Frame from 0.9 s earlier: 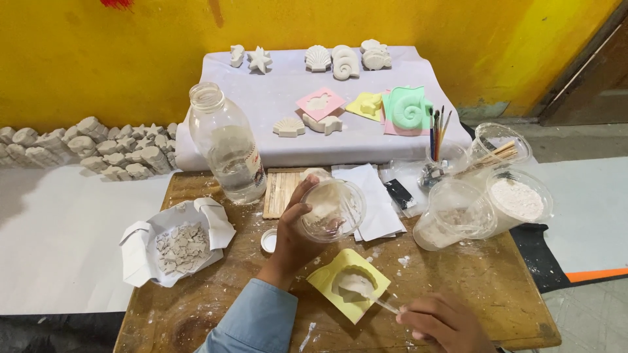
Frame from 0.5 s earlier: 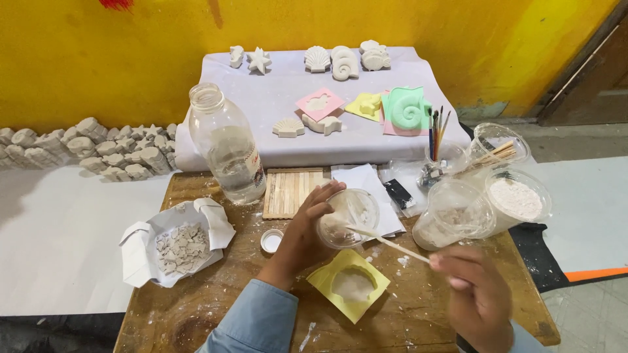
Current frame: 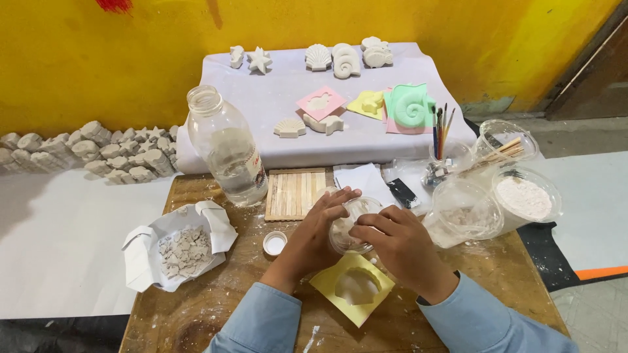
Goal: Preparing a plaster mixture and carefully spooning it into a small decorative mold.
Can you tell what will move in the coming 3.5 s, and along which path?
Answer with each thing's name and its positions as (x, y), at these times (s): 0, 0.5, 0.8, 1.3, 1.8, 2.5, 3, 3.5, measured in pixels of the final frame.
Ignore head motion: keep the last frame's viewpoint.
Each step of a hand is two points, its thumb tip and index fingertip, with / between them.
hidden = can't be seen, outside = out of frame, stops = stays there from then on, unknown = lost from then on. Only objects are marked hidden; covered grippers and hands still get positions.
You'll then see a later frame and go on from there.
clear plastic cup of wet plaster: (353, 224) (352, 224) (353, 225) (353, 223) (359, 220) (343, 214) (344, 213) (354, 223)
plastic spoon: (352, 216) (355, 213) (356, 213) (362, 220) (382, 239) (394, 296) (383, 294) (383, 244)
left hand: (356, 242)/(346, 217) (354, 243)/(345, 217) (354, 244)/(345, 218) (355, 242)/(343, 215) (351, 241)/(355, 213) (357, 238)/(328, 197) (358, 239)/(329, 198) (359, 244)/(343, 208)
right hand: (368, 239)/(353, 231) (367, 239)/(354, 230) (370, 240)/(355, 232) (382, 240)/(368, 234) (443, 243)/(425, 241) (452, 335)/(439, 328) (419, 323)/(412, 316) (429, 279)/(420, 262)

